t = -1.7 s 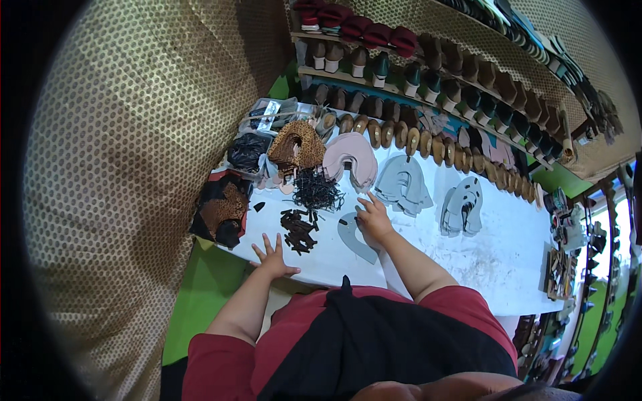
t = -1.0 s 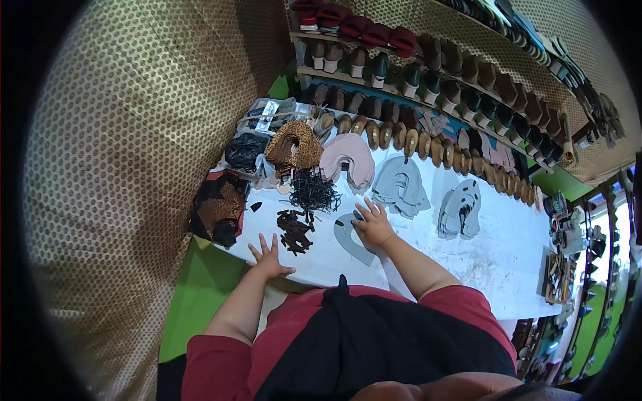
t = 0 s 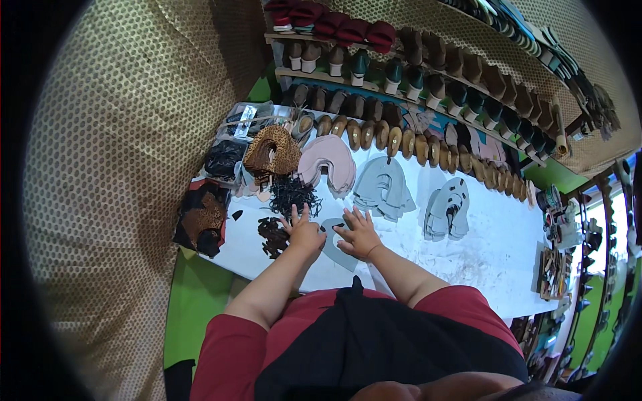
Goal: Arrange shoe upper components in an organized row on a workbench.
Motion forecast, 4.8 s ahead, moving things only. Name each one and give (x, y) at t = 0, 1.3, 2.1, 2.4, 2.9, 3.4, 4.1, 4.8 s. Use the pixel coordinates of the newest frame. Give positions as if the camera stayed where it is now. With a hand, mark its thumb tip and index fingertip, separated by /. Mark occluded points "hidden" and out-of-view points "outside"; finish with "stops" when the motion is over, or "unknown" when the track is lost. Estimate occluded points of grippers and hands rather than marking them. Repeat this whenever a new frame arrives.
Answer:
left hand: (324, 236)/(318, 232) (330, 228)/(326, 231) (321, 232)/(321, 234) (321, 233)/(320, 236) (335, 247)/(333, 224) (330, 249)/(325, 221) (264, 248)/(254, 221) (266, 248)/(258, 222)
right hand: (340, 243)/(336, 228) (342, 239)/(343, 221) (344, 238)/(343, 222) (345, 237)/(343, 221) (343, 237)/(342, 221) (344, 234)/(344, 215) (335, 231)/(336, 220) (302, 228)/(304, 228)

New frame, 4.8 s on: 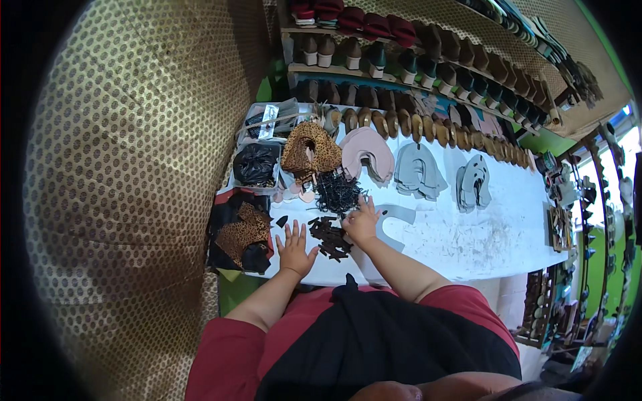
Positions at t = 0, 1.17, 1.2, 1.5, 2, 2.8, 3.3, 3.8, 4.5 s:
right hand: (348, 222)/(349, 222) (377, 231)/(378, 230) (378, 232)/(378, 230) (376, 243)/(378, 228) (373, 244)/(376, 228) (372, 244)/(376, 227) (373, 245)/(377, 231) (373, 244)/(376, 231) (379, 239)/(385, 225)

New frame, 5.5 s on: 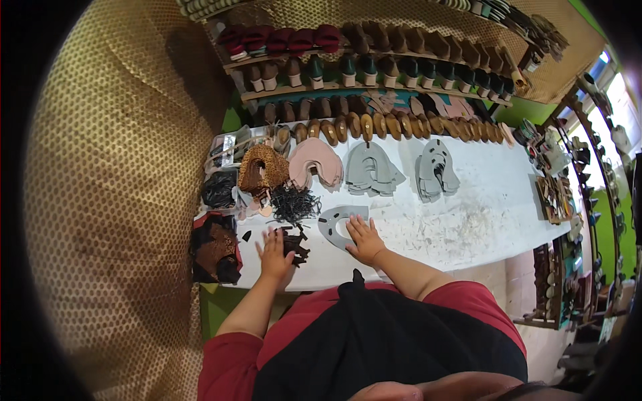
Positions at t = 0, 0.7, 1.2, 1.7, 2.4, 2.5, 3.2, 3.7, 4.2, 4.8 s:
grey U-shaped shoe upper with black tabs: (329, 223) (329, 223) (329, 223) (329, 223) (329, 223) (329, 223) (329, 223) (329, 223) (340, 231) (402, 199)
left hand: (294, 254)/(278, 230) (274, 258)/(252, 249) (274, 260)/(254, 251) unknown
right hand: (347, 247)/(347, 224) (341, 249)/(328, 229) (332, 247)/(324, 218) (332, 251)/(324, 221) (323, 245)/(320, 215) (322, 245)/(319, 216) (324, 249)/(321, 220) (327, 229)/(327, 205) (342, 222)/(339, 218) (410, 203)/(410, 195)

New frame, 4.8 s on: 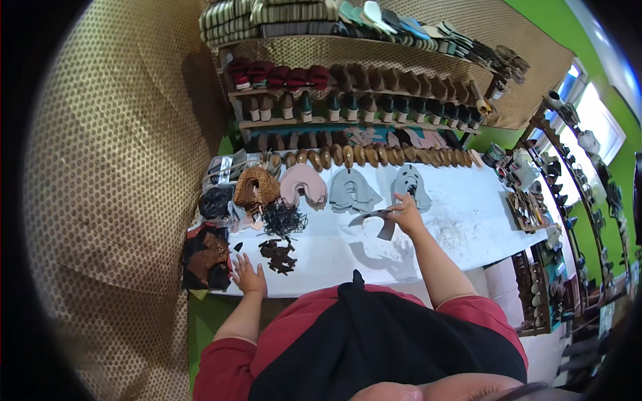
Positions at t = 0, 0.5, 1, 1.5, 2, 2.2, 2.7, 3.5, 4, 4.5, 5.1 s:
grey U-shaped shoe upper with black tabs: (379, 216) (415, 199) (412, 181) (404, 182) (415, 182) (426, 184) (462, 214) (440, 195) (434, 184) stops
grey U-shaped shoe upper with black tabs: (409, 177) (409, 177) (409, 177) (409, 177) (409, 177) (409, 177) (409, 177) (409, 177) (409, 177) (416, 178) (457, 187)
left hand: (261, 266)/(245, 253) (341, 264)/(321, 242) (348, 271)/(321, 246) unknown
right hand: (386, 217)/(386, 211) (420, 204)/(420, 199) (410, 178)/(412, 181) (407, 177)/(409, 173) (421, 182)/(422, 181) (435, 186)/(433, 182) (471, 212)/(468, 208) (443, 191)/(438, 190) (413, 179)/(411, 174) (422, 182)/(420, 180) (455, 188)/(452, 186)

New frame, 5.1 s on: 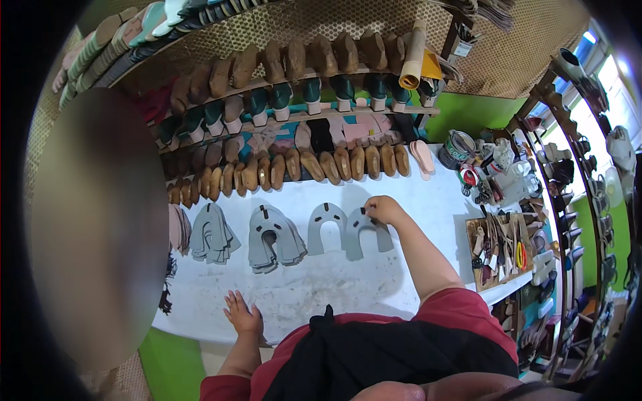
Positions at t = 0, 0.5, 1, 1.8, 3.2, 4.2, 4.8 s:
grey U-shaped shoe upper with black tabs: (267, 221) (267, 221) (267, 221) (265, 219) (379, 294) (394, 206) (394, 204)
right hand: (367, 215)/(366, 210) (368, 205)/(368, 200) (278, 219)/(277, 203) (273, 222)/(273, 218) (395, 286)/(396, 280) (398, 202)/(399, 198) (311, 220)/(310, 202)

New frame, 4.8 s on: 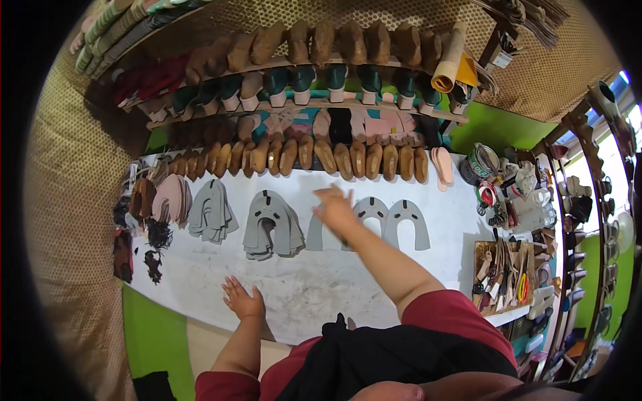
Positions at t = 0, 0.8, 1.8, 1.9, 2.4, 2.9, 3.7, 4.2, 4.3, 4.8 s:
grey U-shaped shoe upper with black tabs: (267, 208) (277, 220) (435, 212) stops
right hand: (317, 212)/(319, 193) (290, 224)/(287, 218) (435, 209)/(435, 206) (434, 205)/(435, 201) (441, 240)/(451, 236) (442, 233)/(450, 229) (429, 237)/(430, 233) (413, 232)/(431, 214) (415, 221)/(435, 203) (399, 211)/(414, 196)

